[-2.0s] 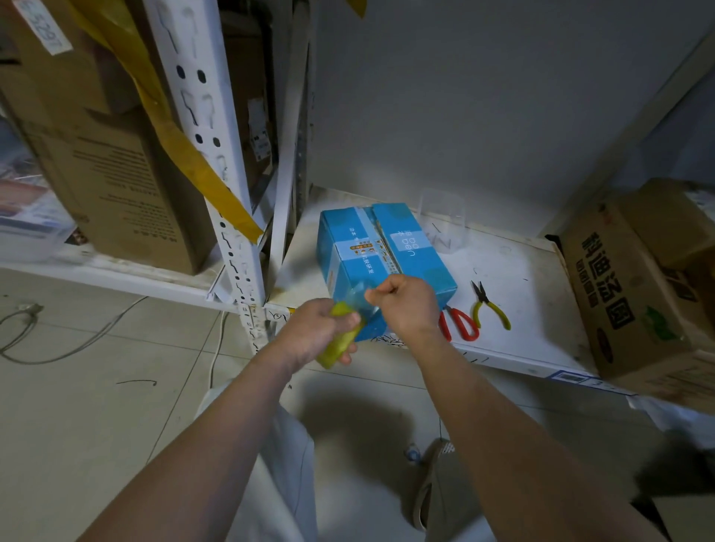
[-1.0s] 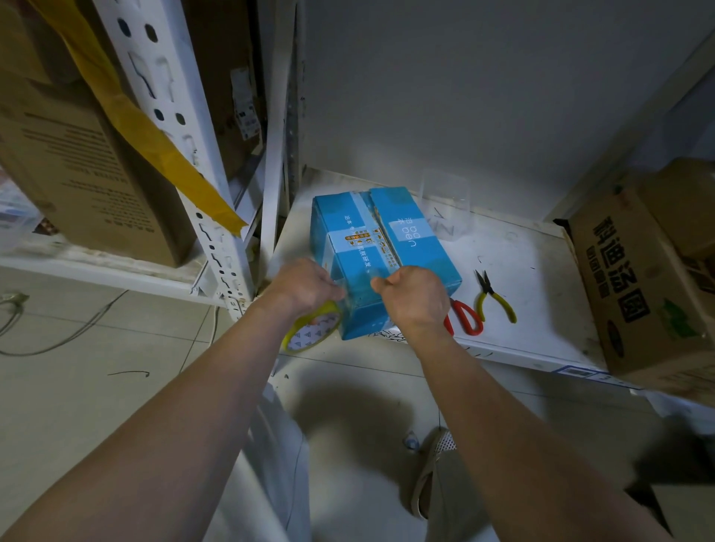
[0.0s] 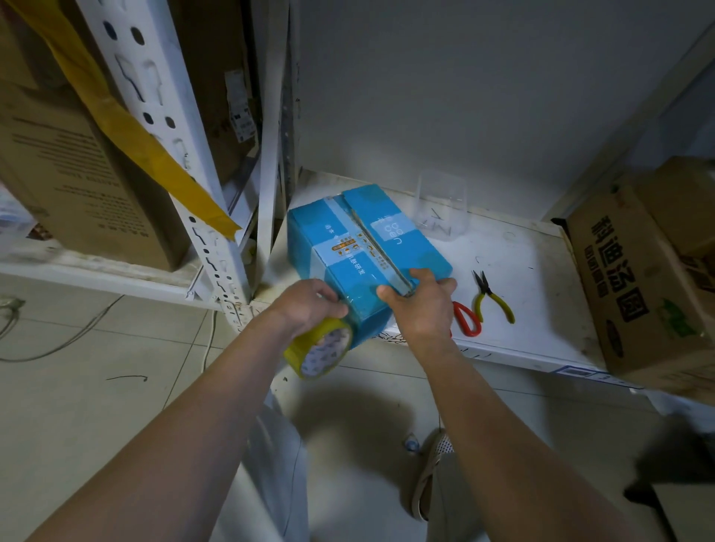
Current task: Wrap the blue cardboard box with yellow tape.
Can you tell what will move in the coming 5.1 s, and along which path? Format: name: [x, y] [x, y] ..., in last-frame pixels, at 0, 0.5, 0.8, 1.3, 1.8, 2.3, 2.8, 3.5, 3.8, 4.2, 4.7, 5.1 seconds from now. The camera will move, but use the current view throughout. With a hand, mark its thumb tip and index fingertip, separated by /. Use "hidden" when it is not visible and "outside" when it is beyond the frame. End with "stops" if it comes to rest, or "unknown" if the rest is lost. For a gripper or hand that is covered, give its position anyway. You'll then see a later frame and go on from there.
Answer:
blue cardboard box: [364, 257] [356, 249] [353, 244] [355, 247] stops
yellow tape roll: [320, 346] [371, 352] [394, 344] [381, 367] [378, 365] [379, 355] [374, 351] [378, 350] [376, 350] [364, 362] [365, 347] [361, 341]
red-handled scissors: [464, 315] [464, 315] [464, 315] [464, 315] [464, 315] [464, 315] [452, 306] [487, 354] [466, 331] [454, 327] [464, 317] [455, 304]
left hand: [351, 307]/[342, 301] [391, 321]/[381, 314] [412, 310]/[400, 305] [406, 328]/[400, 324] [407, 331]/[397, 327] [405, 312]/[396, 318] [395, 324]/[387, 316] [393, 309]/[388, 310] [395, 310]/[387, 311] [384, 323]/[374, 321] [367, 322]/[366, 323] [360, 318]/[363, 319]
right hand: [381, 284]/[412, 269] [381, 275]/[412, 251] [391, 266]/[406, 237] [395, 265]/[398, 244] [381, 288]/[406, 241] [379, 304]/[407, 249] [442, 321]/[464, 319] [461, 355]/[460, 366] [433, 330]/[436, 340] [426, 333]/[430, 337] [453, 321]/[475, 326] [454, 283]/[461, 285]

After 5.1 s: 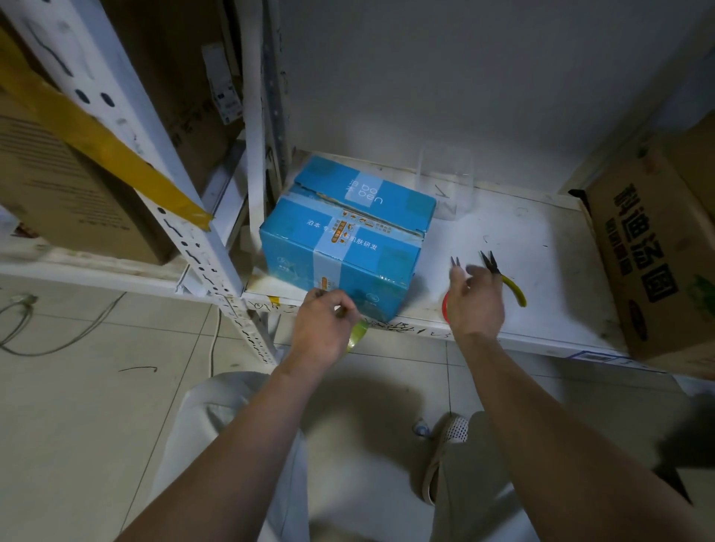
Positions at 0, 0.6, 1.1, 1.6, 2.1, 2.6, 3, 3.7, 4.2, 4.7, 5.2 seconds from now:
blue cardboard box: [347, 237] [363, 236] [378, 247] [377, 242] [377, 242] [377, 242] [377, 242] [378, 241] [376, 243] [375, 233] [377, 232]
yellow tape roll: [355, 333] [317, 315] [336, 343] [334, 346] [336, 354] [353, 338] [352, 335] [352, 342] [355, 338] [339, 322] [336, 340]
left hand: [354, 309]/[357, 309] [314, 285]/[314, 287] [342, 302]/[342, 310] [348, 319]/[327, 294] [344, 311]/[348, 316] [350, 297]/[361, 301] [347, 293]/[360, 296] [348, 300]/[360, 303] [360, 304]/[361, 301] [342, 298]/[347, 295] [340, 306]/[336, 309]
right hand: [456, 266]/[465, 269] [438, 278]/[434, 233] [428, 265]/[433, 255] [340, 301]/[342, 301] [352, 255]/[353, 261] [338, 246]/[345, 245] [335, 244]/[342, 239] [319, 257]/[347, 218] [338, 264]/[334, 251] [346, 273]/[328, 243] [311, 277]/[326, 242]

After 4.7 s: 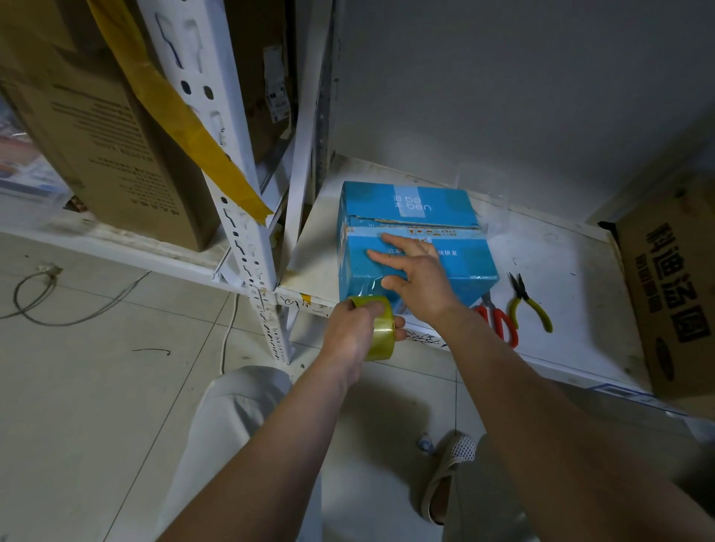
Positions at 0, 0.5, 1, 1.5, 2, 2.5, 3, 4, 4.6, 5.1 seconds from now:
yellow tape roll: [375, 327] [369, 342] [372, 331] [373, 323] [379, 322] [379, 324] [376, 327] [370, 320] [367, 357] [491, 328]
red-handled scissors: [497, 320] [497, 320] [497, 320] [497, 320] [483, 318] [480, 330] [456, 320] [418, 291] [464, 327] [525, 323]
left hand: [382, 304]/[385, 301] [378, 312]/[371, 314] [381, 292]/[356, 295] [368, 288]/[349, 285] [367, 289]/[358, 287] [366, 295]/[356, 289] [368, 286]/[359, 287] [367, 284]/[357, 292] [363, 322]/[360, 321] [474, 331]/[481, 319]
right hand: [384, 279]/[370, 249] [353, 280]/[369, 247] [364, 285]/[373, 248] [411, 259]/[422, 238] [478, 327]/[495, 326] [470, 329]/[483, 348] [448, 324]/[450, 333] [410, 293]/[419, 294] [449, 346]/[471, 331] [520, 321]/[548, 337]

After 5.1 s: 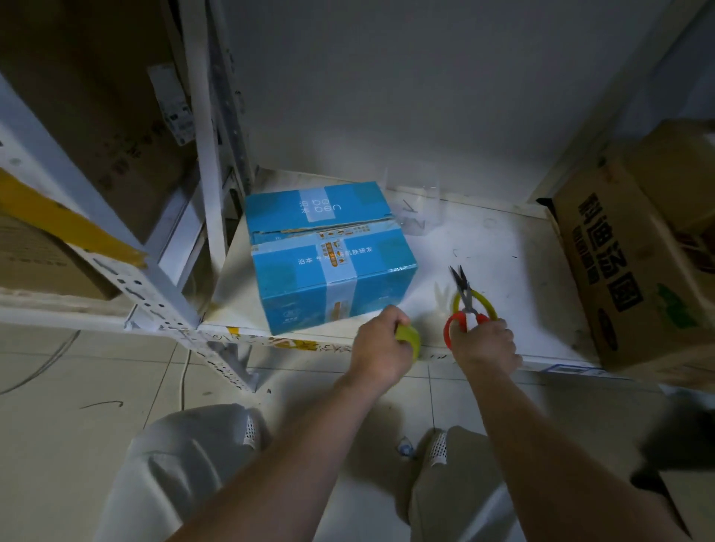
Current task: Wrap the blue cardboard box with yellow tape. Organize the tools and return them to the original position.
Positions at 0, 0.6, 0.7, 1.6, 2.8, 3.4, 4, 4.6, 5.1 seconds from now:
blue cardboard box: [328, 255] [328, 255] [328, 255] [325, 245] [327, 238] [339, 246] [316, 211] [329, 177] [324, 175]
yellow tape roll: [408, 341] [429, 287] [430, 286] [426, 297] stops
red-handled scissors: [466, 318] [472, 312] [470, 313] [487, 310] stops
left hand: [407, 339]/[412, 326] [438, 299]/[448, 278] [439, 304]/[450, 278] [281, 300]/[274, 262] [242, 258]/[236, 227] [282, 226]/[246, 186] [293, 235]/[266, 202] [300, 192]/[290, 164] [392, 258]/[364, 235]
right hand: [460, 317]/[491, 329] [475, 303]/[493, 308] [475, 302]/[491, 310] [290, 300]/[321, 265] [397, 242]/[409, 227] [390, 242]/[400, 235] [362, 222]/[356, 241] [419, 215]/[414, 218] [468, 266]/[471, 264]

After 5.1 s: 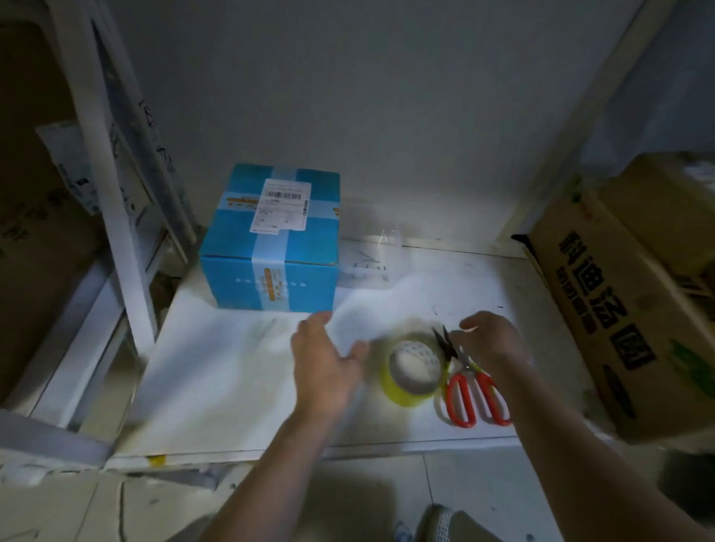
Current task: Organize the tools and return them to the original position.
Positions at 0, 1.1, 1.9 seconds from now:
yellow tape roll: [412, 371] [439, 258] [422, 252]
red-handled scissors: [473, 390] [470, 281] [460, 273]
left hand: [362, 339]/[327, 310] [438, 266]/[423, 233] [481, 412]/[462, 380]
right hand: [454, 333]/[458, 329] [465, 280]/[479, 287] [478, 365]/[478, 362]

